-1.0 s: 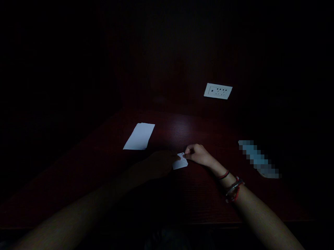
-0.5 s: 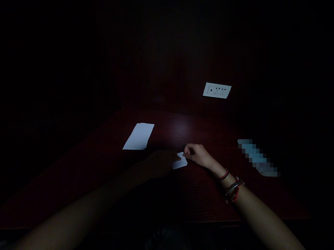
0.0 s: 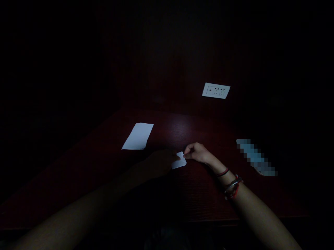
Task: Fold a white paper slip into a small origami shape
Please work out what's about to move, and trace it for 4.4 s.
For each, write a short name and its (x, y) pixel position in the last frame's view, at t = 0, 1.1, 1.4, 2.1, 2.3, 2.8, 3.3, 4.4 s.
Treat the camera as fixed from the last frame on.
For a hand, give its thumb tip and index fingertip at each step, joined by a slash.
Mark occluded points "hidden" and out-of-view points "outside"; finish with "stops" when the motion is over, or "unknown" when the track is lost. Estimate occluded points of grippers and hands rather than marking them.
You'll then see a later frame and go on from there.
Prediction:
left hand: (173, 166)/(181, 160) (170, 162)/(182, 160) (169, 162)/(182, 159) (179, 165)/(182, 160) (181, 169)/(183, 160) (180, 168)/(183, 160) (179, 169)/(184, 162) (177, 170)/(184, 163)
right hand: (184, 157)/(185, 157) (188, 158)/(186, 153) (187, 159)/(187, 155) (191, 161)/(186, 165) (192, 162)/(186, 165) (193, 163)/(188, 168) (194, 166)/(194, 168) (189, 153)/(188, 156)

